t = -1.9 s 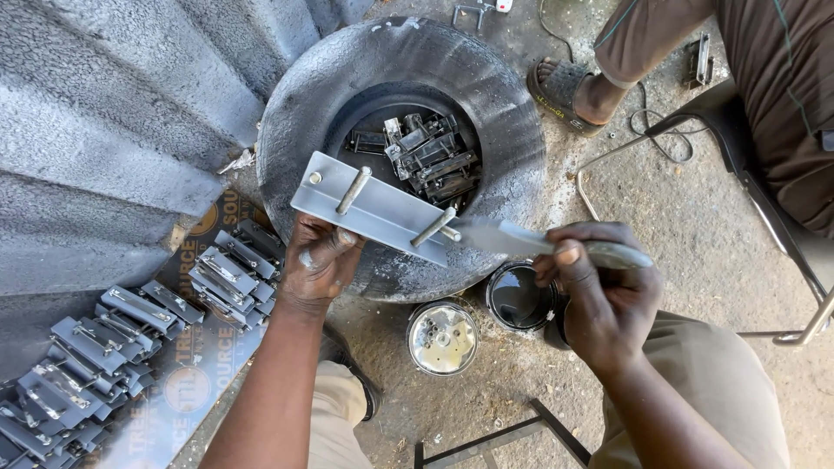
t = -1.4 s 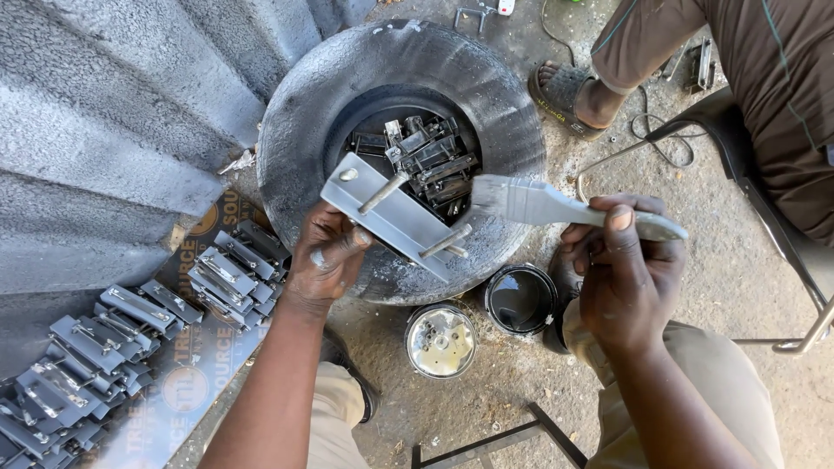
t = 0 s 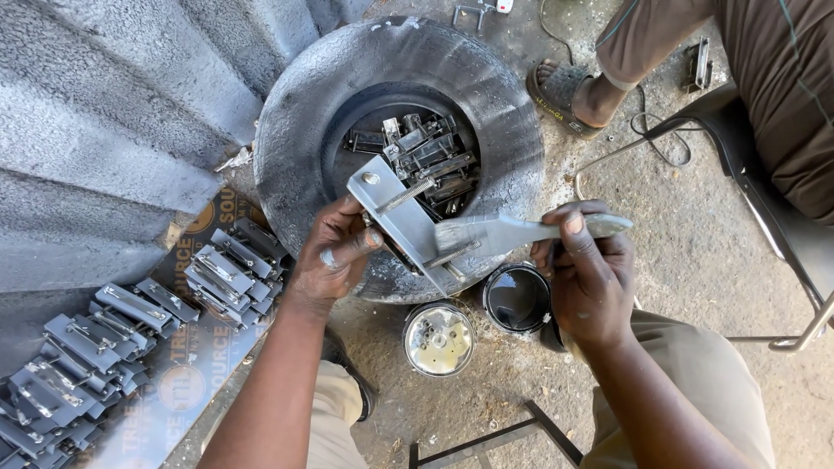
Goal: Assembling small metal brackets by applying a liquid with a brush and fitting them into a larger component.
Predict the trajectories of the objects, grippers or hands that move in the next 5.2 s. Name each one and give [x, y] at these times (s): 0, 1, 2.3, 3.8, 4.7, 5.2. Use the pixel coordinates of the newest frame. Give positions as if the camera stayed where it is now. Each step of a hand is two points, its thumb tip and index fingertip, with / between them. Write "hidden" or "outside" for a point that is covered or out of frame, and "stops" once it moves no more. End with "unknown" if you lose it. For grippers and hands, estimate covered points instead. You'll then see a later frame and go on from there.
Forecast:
grey metal bracket with bolts: [407, 224] [421, 235] [416, 235] [405, 224] [395, 211] [396, 208]
grey paintbrush: [528, 232] [531, 244] [569, 227] [472, 272] [473, 266] [502, 243]
left hand: [386, 234]/[390, 188] [402, 252]/[406, 216] [410, 240]/[405, 230] [404, 213]/[382, 225] [398, 201]/[377, 220] [392, 198]/[377, 220]
right hand: [572, 216]/[548, 224] [567, 233]/[549, 237] [613, 215]/[595, 227] [469, 264]/[469, 276] [474, 261]/[472, 267] [516, 237]/[506, 245]

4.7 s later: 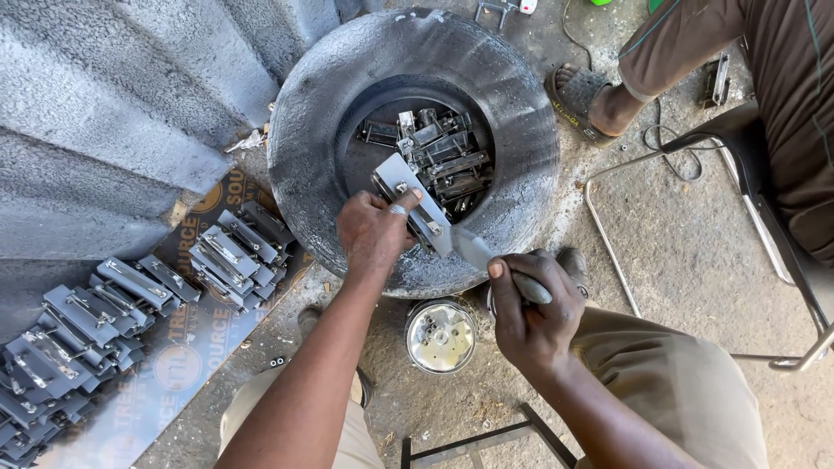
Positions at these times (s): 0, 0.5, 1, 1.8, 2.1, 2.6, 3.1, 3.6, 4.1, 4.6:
grey metal bracket with bolts: [413, 205] [414, 202] [401, 198] [422, 181] [442, 217] [467, 261] [453, 221] [433, 210] [419, 201] [366, 193]
grey paintbrush: [495, 266] [527, 246] [537, 275] [589, 221] [610, 196] [650, 195] [616, 266] [559, 299] [548, 301] [532, 316]
left hand: [418, 195]/[394, 213] [411, 192]/[394, 213] [385, 180]/[388, 206] [391, 169]/[408, 182] [410, 205]/[426, 204] [447, 241]/[466, 224] [426, 210]/[440, 205] [400, 197]/[414, 198] [395, 190]/[408, 195] [342, 182]/[351, 194]
right hand: [497, 260]/[494, 267] [539, 240]/[528, 247] [533, 255]/[522, 270] [608, 216]/[584, 221] [637, 189]/[608, 194] [650, 194]/[626, 190] [609, 267]/[606, 270] [551, 311]/[553, 317] [527, 344]/[534, 348] [469, 313]/[476, 315]

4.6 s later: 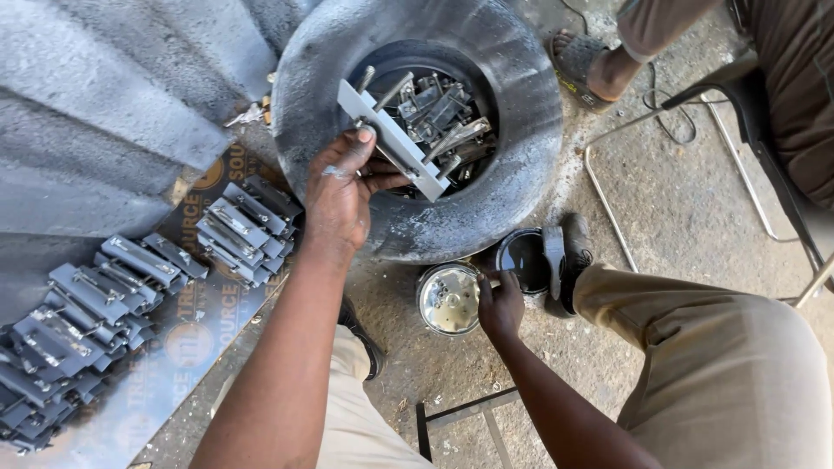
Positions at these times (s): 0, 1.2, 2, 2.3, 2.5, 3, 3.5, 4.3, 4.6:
grey metal bracket with bolts: [392, 141] [401, 150] [434, 164] [440, 171] [443, 174] [439, 174] [437, 172] [444, 176] [445, 181]
small steel hex nut: hidden hidden [498, 186] [498, 195] [506, 195] [501, 192] [502, 189] [504, 196] [500, 206]
left hand: [369, 129]/[377, 143] [382, 139]/[390, 150] [423, 154]/[424, 160] [429, 159]/[428, 161] [433, 161]/[433, 161] [429, 158]/[432, 161] [425, 157]/[430, 163] [435, 159]/[438, 167] [439, 164]/[440, 169]
right hand: [480, 274]/[487, 277] [474, 226]/[473, 214] [504, 192]/[498, 175] [506, 185]/[496, 202] [518, 166]/[502, 212] [512, 173]/[493, 192] [513, 209]/[502, 192] [511, 183]/[502, 204] [529, 153]/[501, 180]

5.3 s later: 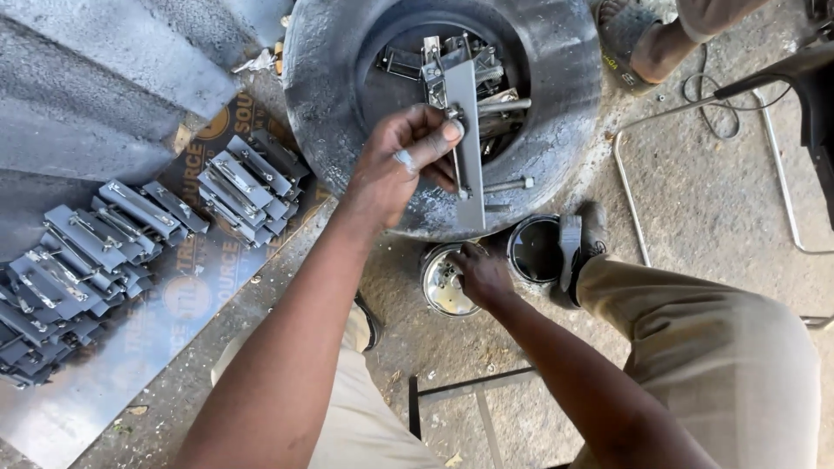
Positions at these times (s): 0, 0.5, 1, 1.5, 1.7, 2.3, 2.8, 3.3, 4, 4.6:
grey metal bracket with bolts: [465, 146] [458, 149] [461, 163] [468, 170] [477, 170] [480, 172] [473, 171] [474, 179] stops
small steel hex nut: [528, 182] [522, 184] [514, 209] [519, 212] [527, 210] [526, 215] [523, 214] [522, 222] stops
small steel hex nut: hidden hidden [566, 130] [543, 139] [552, 139] [548, 147] [546, 142] [541, 156] [547, 147] [547, 153]
left hand: [460, 131]/[455, 142] [454, 128]/[452, 141] [449, 138]/[446, 147] [462, 146]/[461, 155] [473, 148]/[471, 157] [476, 152]/[475, 156] [472, 150]/[468, 160] [474, 158]/[470, 163] [477, 155]/[477, 163] [477, 159]/[477, 164]
right hand: [461, 283]/[450, 260] [464, 277]/[464, 266] [572, 143]/[559, 127] [546, 151]/[541, 129] [551, 147]/[545, 130] [558, 146]/[541, 138] [545, 154]/[545, 127] [554, 140]/[527, 166] [541, 162]/[547, 143] [579, 128]/[545, 167]

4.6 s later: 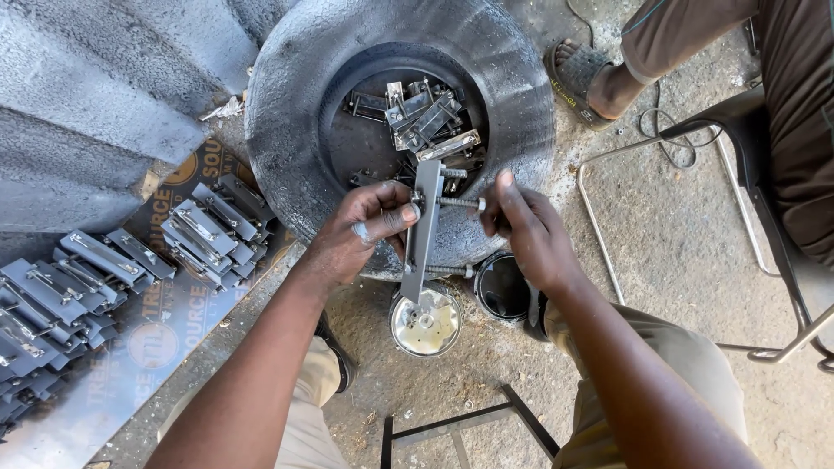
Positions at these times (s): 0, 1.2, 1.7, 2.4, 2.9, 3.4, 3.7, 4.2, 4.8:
grey metal bracket with bolts: [422, 229] [419, 221] [436, 231] stops
small steel hex nut: [469, 271] [461, 251] hidden hidden hidden hidden hidden hidden hidden
small steel hex nut: [482, 205] [470, 193] [478, 208] hidden hidden hidden hidden hidden hidden
small steel hex nut: hidden [531, 166] [489, 179] [482, 183] [482, 184] [481, 189] [482, 182] stops
left hand: [416, 210]/[420, 213] [417, 212]/[410, 207] [439, 222]/[428, 210] [438, 223]/[424, 205] [439, 224]/[424, 204] [441, 229]/[425, 209] [438, 220]/[425, 205] stops
right hand: [509, 182]/[483, 217] [526, 168]/[513, 152] [492, 185]/[488, 162] [484, 187]/[477, 170] [482, 190]/[479, 167] [491, 181]/[477, 178] [481, 191]/[478, 164] [479, 187]/[482, 170] [481, 184]/[482, 165]

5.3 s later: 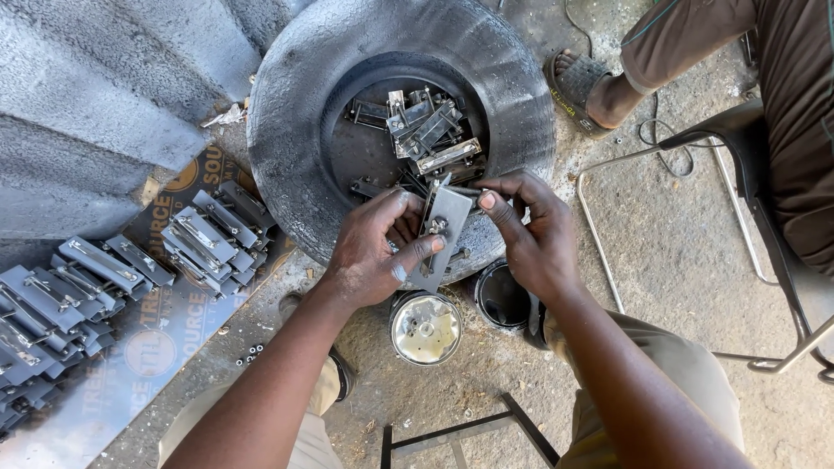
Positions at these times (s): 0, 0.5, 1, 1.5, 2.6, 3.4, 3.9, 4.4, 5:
grey metal bracket with bolts: [440, 237] [438, 235] [439, 241] [433, 234] [434, 241] [385, 201] [340, 213] [377, 332] [409, 371]
small steel hex nut: hidden hidden hidden hidden hidden hidden hidden [438, 332] [469, 378]
small steel hex nut: hidden hidden hidden hidden [475, 215] hidden hidden [401, 277] [445, 321]
small steel hex nut: hidden hidden hidden hidden hidden hidden hidden [464, 371] [467, 408]
left hand: [439, 232]/[429, 216] [438, 230]/[424, 215] [439, 238]/[425, 220] [433, 231]/[421, 213] [435, 233]/[423, 213] [375, 193]/[364, 200] [329, 210]/[324, 216] [366, 333]/[354, 321] [399, 372]/[382, 356]
right hand: [485, 194]/[479, 185] [502, 196]/[489, 179] [493, 238]/[478, 196] [496, 230]/[476, 205] [495, 226]/[477, 191] [429, 335]/[425, 322] [424, 305]/[425, 300] [467, 379]/[462, 357] [468, 417]/[462, 395]

